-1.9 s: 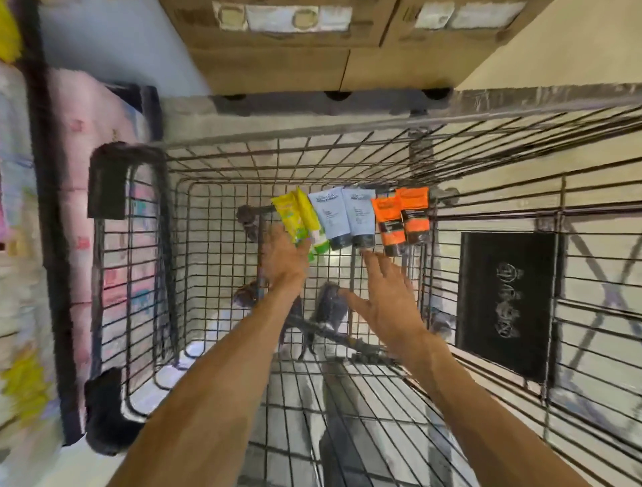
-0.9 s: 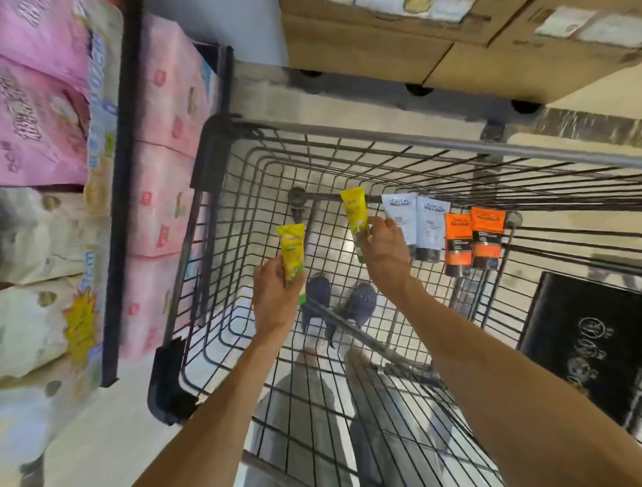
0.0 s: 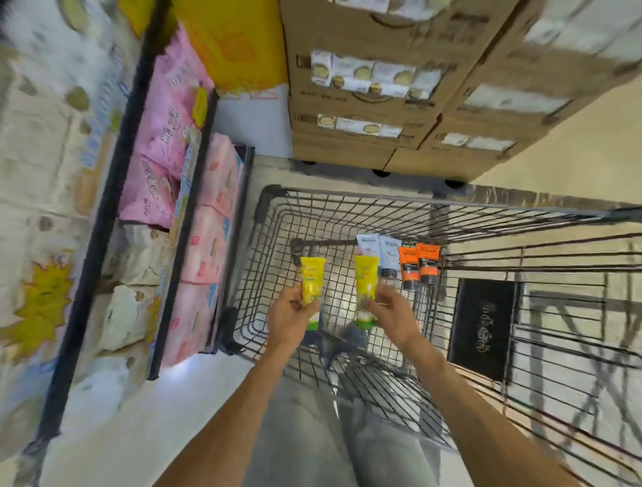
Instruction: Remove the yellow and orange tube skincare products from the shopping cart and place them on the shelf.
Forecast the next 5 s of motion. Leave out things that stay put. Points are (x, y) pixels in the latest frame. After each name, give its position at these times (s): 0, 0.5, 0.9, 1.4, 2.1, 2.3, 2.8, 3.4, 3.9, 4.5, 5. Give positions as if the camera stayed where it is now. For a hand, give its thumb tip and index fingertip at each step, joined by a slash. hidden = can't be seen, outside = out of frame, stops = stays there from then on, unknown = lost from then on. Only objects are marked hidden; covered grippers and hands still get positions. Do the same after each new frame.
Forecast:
yellow tube with green cap: (312, 286) (304, 336) outside outside hidden hidden hidden hidden hidden hidden hidden
yellow tube with green cap: (366, 286) (363, 321) outside outside hidden hidden hidden hidden hidden hidden hidden
left hand: (322, 302)/(318, 292) (324, 357)/(306, 336) outside outside unknown
right hand: (363, 301)/(363, 298) (369, 339)/(368, 335) outside outside unknown

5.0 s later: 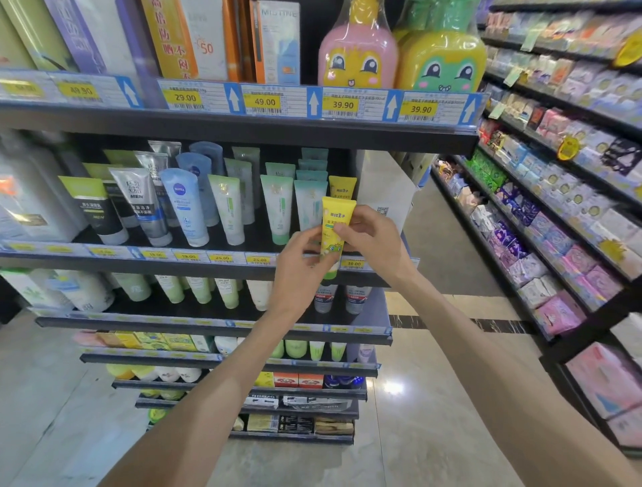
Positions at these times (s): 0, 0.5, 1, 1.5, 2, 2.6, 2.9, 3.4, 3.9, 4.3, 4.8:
yellow tube with green cap: (334, 233) (343, 217) (341, 217) (341, 215) (346, 217) stops
left hand: (337, 251)/(330, 226) (298, 264)/(294, 248) (298, 267)/(294, 251) (298, 268)/(293, 246) (338, 295)/(334, 262) (610, 436)/(606, 390) outside outside outside outside outside
right hand: (337, 224)/(337, 214) (347, 207)/(344, 200) (337, 232)/(346, 218) (335, 235)/(349, 218) (389, 287)/(409, 243) outside outside outside outside outside outside

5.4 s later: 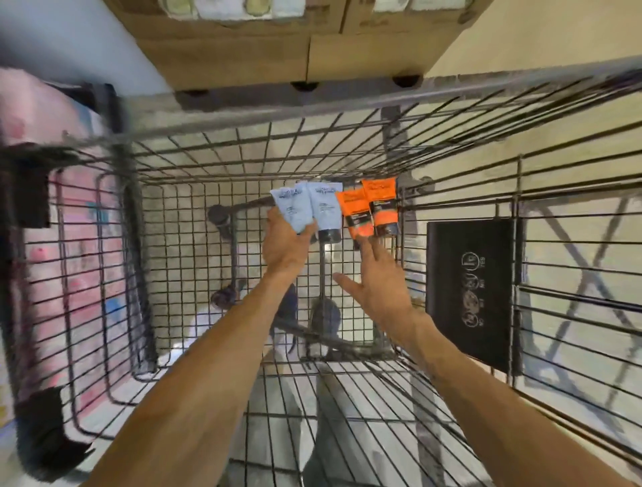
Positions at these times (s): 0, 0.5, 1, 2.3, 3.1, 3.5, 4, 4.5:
white L'Oreal tube: (294, 208) (230, 254) (218, 255) outside hidden hidden hidden hidden
white L'Oreal tube: (327, 210) (325, 203) (317, 224) outside hidden hidden hidden hidden
left hand: (313, 225)/(288, 210) (250, 278)/(233, 264) (235, 279)/(208, 263) outside unknown
right hand: (335, 272)/(360, 232) (311, 223)/(340, 206) (302, 246)/(321, 245) outside unknown

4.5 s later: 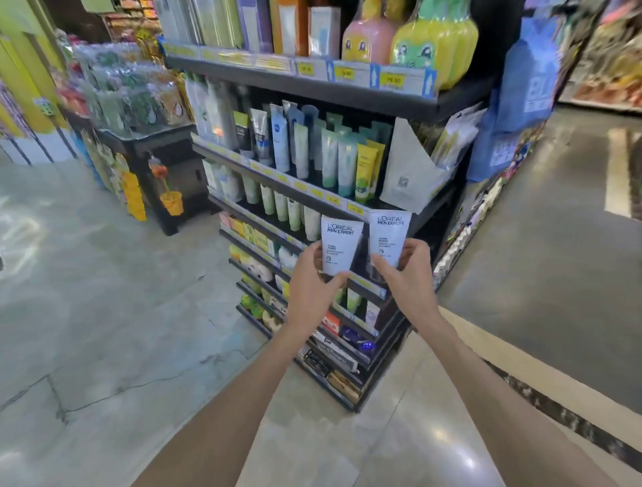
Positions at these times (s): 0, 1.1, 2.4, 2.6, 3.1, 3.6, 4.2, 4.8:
white L'Oreal tube: (339, 247) (328, 185) (367, 165) (373, 170) (368, 182) (371, 184) (371, 184) hidden
white L'Oreal tube: (386, 239) (389, 182) hidden hidden (390, 165) (390, 165) (390, 165) hidden
left hand: (347, 271)/(324, 241) (333, 206)/(326, 183) (345, 201)/(343, 176) (339, 212)/(343, 193) (338, 213)/(342, 194) (338, 213)/(342, 192) (355, 248)/(363, 217) outside
right hand: (376, 254)/(399, 245) (369, 192)/(394, 190) (377, 167)/(388, 160) (382, 171)/(393, 164) (371, 191)/(385, 184) (375, 195)/(387, 186) (388, 257)/(427, 231) outside

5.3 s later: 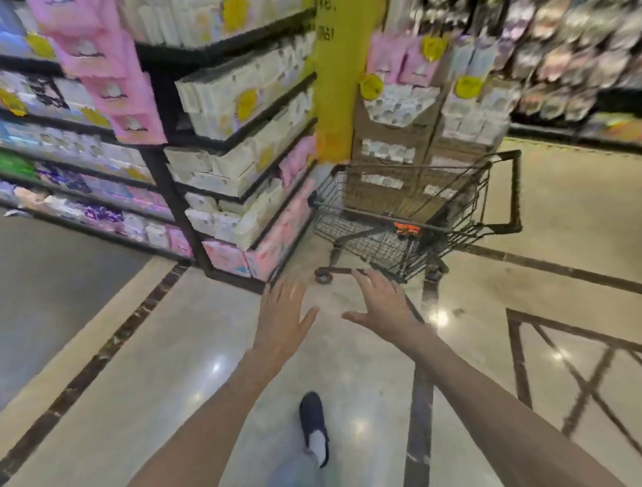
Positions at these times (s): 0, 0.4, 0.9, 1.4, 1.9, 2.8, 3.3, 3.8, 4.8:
orange L'Oreal tube: (401, 230) (401, 230) (401, 230) (401, 230) (401, 230) (376, 226) (366, 228) (365, 226) (378, 168)
orange L'Oreal tube: (413, 231) (413, 231) (413, 231) (413, 231) (413, 231) (413, 231) (407, 233) (402, 239) (398, 175)
left hand: (315, 306)/(302, 283) (376, 235)/(372, 215) (398, 189)/(395, 177) (407, 188)/(403, 181) (404, 219)/(399, 216) (377, 230)/(376, 220) (368, 232)/(365, 221) (369, 228)/(364, 224) (383, 176)/(379, 165)
right hand: (341, 312)/(355, 268) (396, 244)/(413, 218) (409, 201)/(425, 184) (411, 195)/(424, 188) (407, 218)/(418, 211) (403, 224)/(413, 224) (403, 233)/(411, 233) (394, 237)/(400, 241) (390, 174)/(397, 176)

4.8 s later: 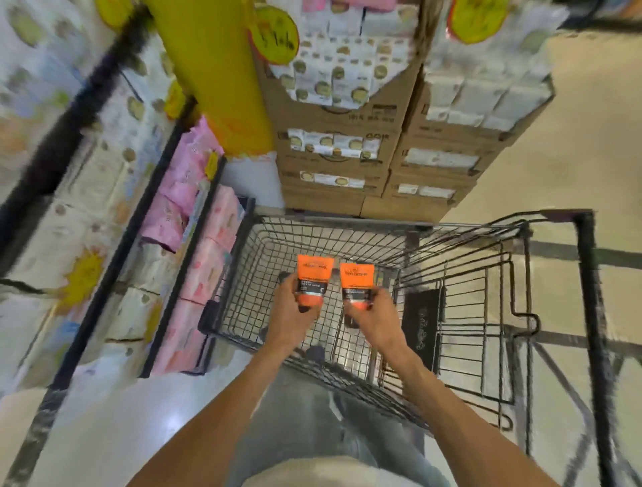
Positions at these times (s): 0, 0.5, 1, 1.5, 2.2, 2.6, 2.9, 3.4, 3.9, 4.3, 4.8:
orange L'Oreal tube: (313, 280) (198, 390) outside hidden hidden hidden hidden hidden hidden hidden hidden
orange L'Oreal tube: (356, 287) (256, 349) outside hidden hidden hidden hidden hidden hidden hidden hidden
left hand: (325, 307)/(314, 281) (232, 401)/(202, 397) outside unknown
right hand: (339, 306)/(353, 295) (262, 369)/(267, 353) outside unknown

